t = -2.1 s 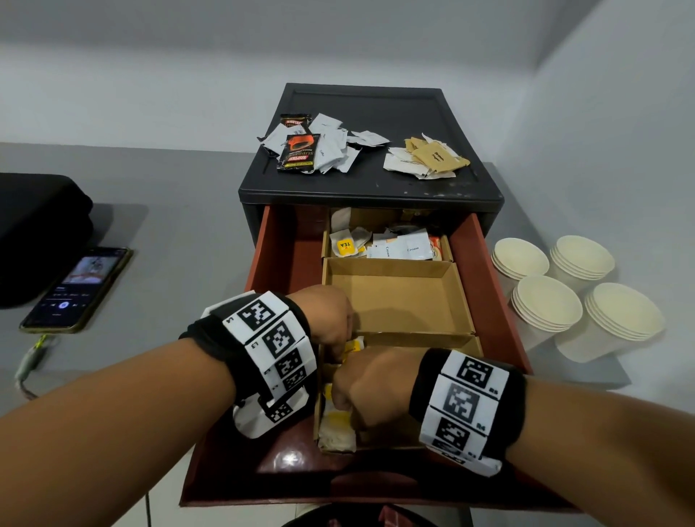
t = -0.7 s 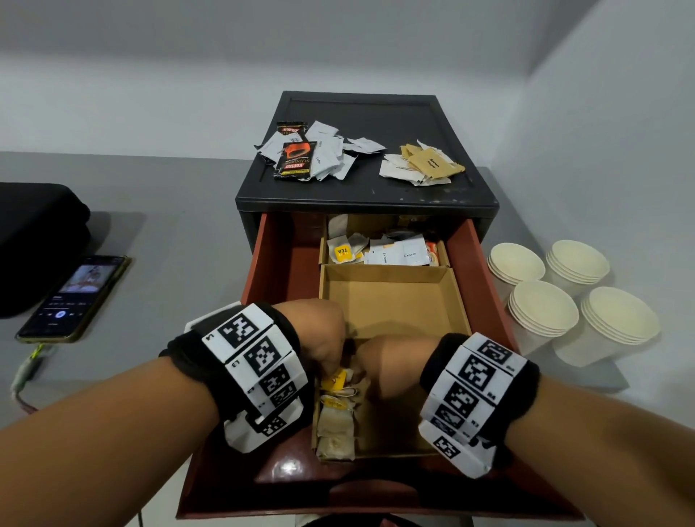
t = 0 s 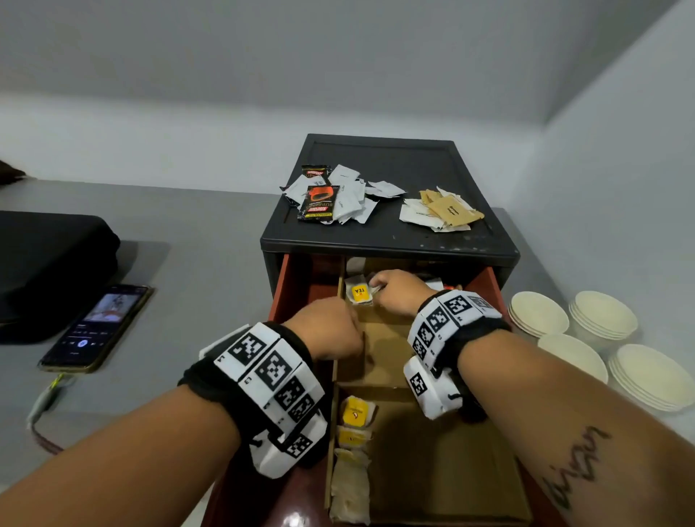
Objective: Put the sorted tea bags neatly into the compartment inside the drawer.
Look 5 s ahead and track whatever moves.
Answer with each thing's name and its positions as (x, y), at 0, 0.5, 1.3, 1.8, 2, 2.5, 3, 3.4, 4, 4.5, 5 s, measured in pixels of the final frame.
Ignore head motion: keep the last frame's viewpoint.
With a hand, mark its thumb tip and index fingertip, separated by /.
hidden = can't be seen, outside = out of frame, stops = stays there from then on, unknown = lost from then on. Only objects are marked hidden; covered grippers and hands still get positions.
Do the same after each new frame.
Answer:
tea bag with yellow tag: (358, 291) (349, 288) (340, 288) (325, 284) (329, 285) (330, 284) (354, 317) (394, 379) (384, 405) (375, 403) (362, 390)
tea bag with yellow tag: hidden hidden hidden (351, 300) (352, 283) (351, 282) (380, 288) (422, 302) (411, 327) (408, 330) (406, 334)
left hand: (358, 341)/(357, 338) (340, 296)/(349, 292) (329, 288)/(335, 292) (311, 280)/(319, 281) (317, 281)/(325, 281) (321, 284)/(329, 283) (359, 300)/(365, 308) (383, 359)/(395, 363) (383, 384)/(386, 381) (371, 383)/(363, 383) (364, 362)/(360, 364)
right hand: (376, 296)/(368, 290) (362, 287)/(350, 290) (373, 291)/(370, 286) (355, 293)/(356, 288) (352, 283)/(364, 293) (355, 284)/(361, 292) (379, 292)/(370, 292) (422, 315)/(409, 307) (410, 332)/(396, 321) (407, 337)/(393, 325) (405, 338)/(392, 331)

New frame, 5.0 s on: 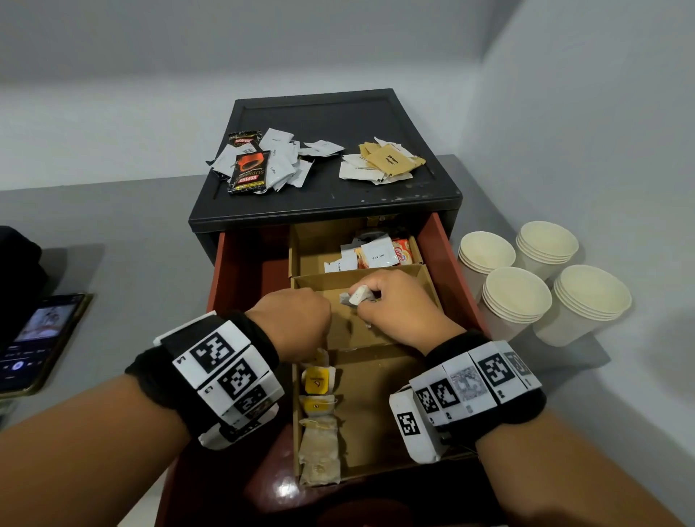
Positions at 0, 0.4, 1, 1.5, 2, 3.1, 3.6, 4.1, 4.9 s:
tea bag with yellow tag: hidden hidden (332, 281) (348, 323) (341, 384) stops
tea bag with yellow tag: hidden hidden (372, 299) (382, 302) (384, 305) (361, 314) (372, 399) (348, 419) (346, 417)
tea bag with yellow tag: (358, 296) (357, 297) (379, 271) (391, 269) (392, 270) (389, 281) (376, 294) (372, 295) (365, 289)
left hand: (321, 331)/(318, 334) (315, 347)/(313, 343) (342, 308)/(348, 281) (351, 318)/(357, 294) (345, 377)/(335, 368) (356, 294)/(358, 294) (370, 383)/(390, 390) (340, 384)/(348, 408) (371, 323)/(367, 289)
right hand: (357, 300)/(345, 295) (348, 301)/(341, 296) (372, 282)/(353, 273) (367, 281)/(368, 258) (367, 286)/(367, 260) (377, 283)/(376, 251) (373, 302)/(376, 250) (366, 303)/(366, 265) (360, 285)/(357, 257)

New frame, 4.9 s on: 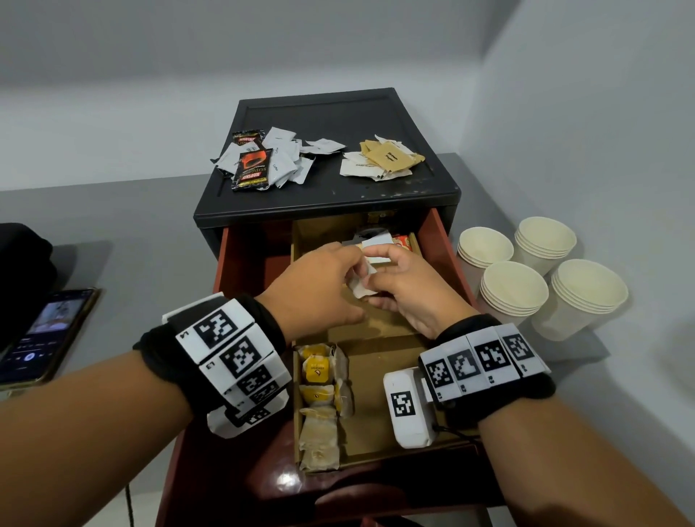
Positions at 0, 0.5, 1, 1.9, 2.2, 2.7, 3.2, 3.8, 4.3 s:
tea bag with yellow tag: (363, 281) (393, 331) (361, 434) (349, 446) (347, 448) (347, 448) hidden hidden hidden
bunch of brown sugar packets: (391, 155) (391, 155) (391, 155) (391, 155) (391, 155) (391, 155) (367, 149) (368, 153) (401, 139)
left hand: (369, 314)/(365, 281) (375, 317)/(383, 321) (352, 405)/(360, 423) (346, 420)/(368, 435) (359, 350)/(378, 348) (343, 273)/(344, 269) (301, 170)/(306, 163) (322, 169)/(325, 159) (322, 168)/(326, 159)
right hand: (359, 278)/(356, 251) (377, 259)/(370, 269) (378, 339)/(365, 340) (379, 343)/(372, 344) (380, 348)/(374, 345) (378, 352)/(373, 346) (374, 159)/(353, 135) (346, 177)/(364, 155) (400, 135)/(394, 126)

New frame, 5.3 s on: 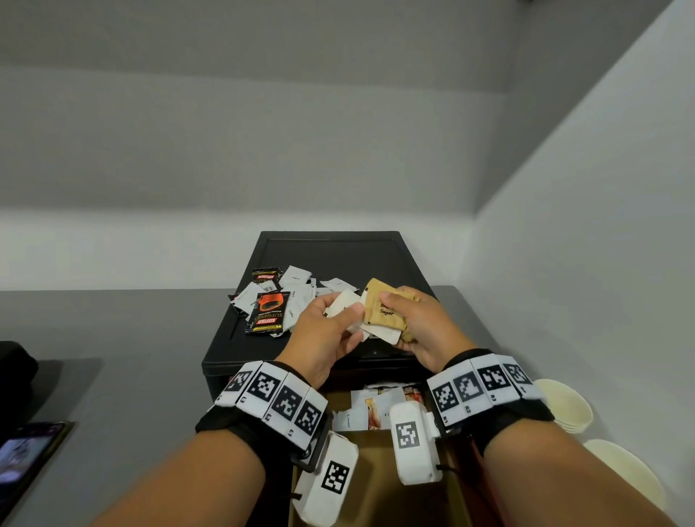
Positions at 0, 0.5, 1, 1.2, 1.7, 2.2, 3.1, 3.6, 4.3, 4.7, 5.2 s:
bunch of brown sugar packets: (384, 306) (384, 312) (432, 303) (431, 311) (416, 335) (377, 316) (325, 338) (337, 345) (336, 377) (346, 399) (352, 401)
brown sugar packet: hidden hidden (407, 319) (398, 323) (376, 334) (356, 492) stops
brown sugar packet: (374, 298) (374, 298) (374, 298) (374, 298) (374, 298) (372, 301) (371, 305) (345, 292) hidden hidden hidden
brown sugar packet: (404, 324) (404, 324) (404, 324) (404, 324) (404, 324) (404, 324) (404, 324) (404, 324) (413, 323) (425, 322) (372, 410)
bunch of white sugar packets: (347, 308) (347, 309) (360, 311) (374, 322) stops
left hand: (359, 305)/(352, 294) (360, 311)/(354, 301) (344, 316)/(331, 288) (350, 310)/(349, 291) (375, 342)/(374, 310) (379, 299)/(380, 310) (322, 327)/(331, 320) (323, 303)/(351, 322) (326, 354)/(347, 356) (330, 381)/(349, 373) (341, 407)/(348, 378)
right hand: (379, 290)/(379, 294) (385, 297)/(382, 298) (439, 294)/(437, 296) (444, 299)/(443, 299) (408, 326)/(398, 314) (374, 295)/(370, 293) (385, 309)/(366, 300) (346, 295)/(345, 285) (417, 339)/(413, 315) (425, 326)/(421, 314) (362, 426)/(369, 403)

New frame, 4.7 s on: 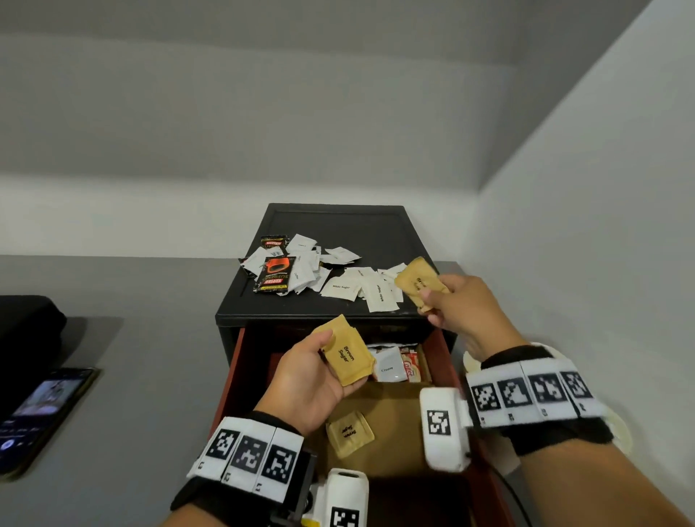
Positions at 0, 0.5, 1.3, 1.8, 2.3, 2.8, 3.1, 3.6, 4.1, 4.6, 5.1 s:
bunch of brown sugar packets: (345, 351) (351, 353) (335, 355) (354, 354) (382, 343) (331, 368) (308, 366) (311, 372) (321, 367) (344, 360) (367, 471)
brown sugar packet: (350, 434) (350, 434) (350, 434) (350, 434) (350, 434) (350, 434) (345, 436) (353, 406) hidden hidden hidden
brown sugar packet: (420, 283) (368, 356) hidden hidden hidden hidden hidden hidden hidden hidden hidden
left hand: (331, 333)/(349, 327) (341, 355)/(347, 329) (317, 342)/(339, 333) (332, 336)/(366, 335) (340, 375)/(342, 345) (327, 359)/(323, 343) (307, 360)/(319, 345) (305, 364)/(316, 342) (313, 336)/(338, 338) (340, 376)/(348, 347) (364, 459)/(368, 459)
right hand: (420, 287)/(418, 277) (358, 370)/(365, 351) (397, 332)/(402, 327) (347, 342)/(361, 345) (388, 331)/(390, 324) (354, 337)/(344, 338) (359, 428)/(347, 402) (359, 394)/(352, 381) (311, 380)/(308, 365) (333, 393)/(338, 373) (381, 484)/(372, 454)

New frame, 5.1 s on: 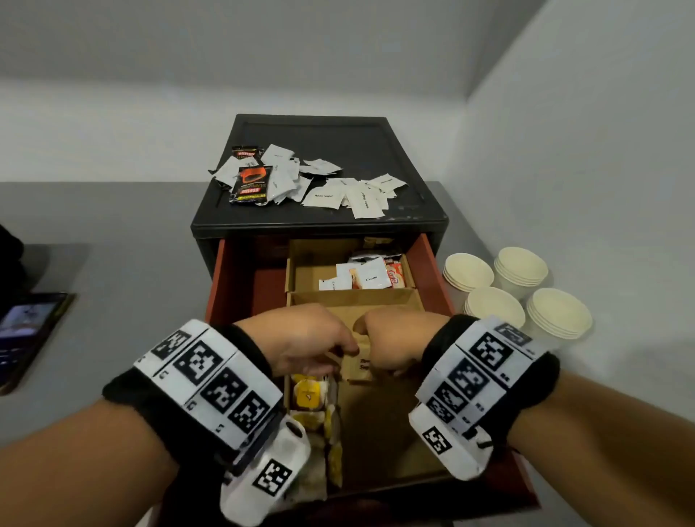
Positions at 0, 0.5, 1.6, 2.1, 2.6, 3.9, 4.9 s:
bunch of brown sugar packets: (357, 359) (345, 378) (351, 375) (359, 377) (356, 374) hidden hidden
left hand: (354, 348)/(358, 347) (298, 326)/(290, 347) (346, 360)/(337, 331) (336, 347)/(330, 347) (333, 347)/(331, 347) (313, 203)/(320, 193) (329, 213)/(324, 182)
right hand: (371, 368)/(361, 347) (356, 366)/(349, 357) (370, 372)/(363, 338) (387, 407)/(387, 396) (389, 398)/(379, 389) (314, 218)/(319, 196) (379, 191)/(383, 146)

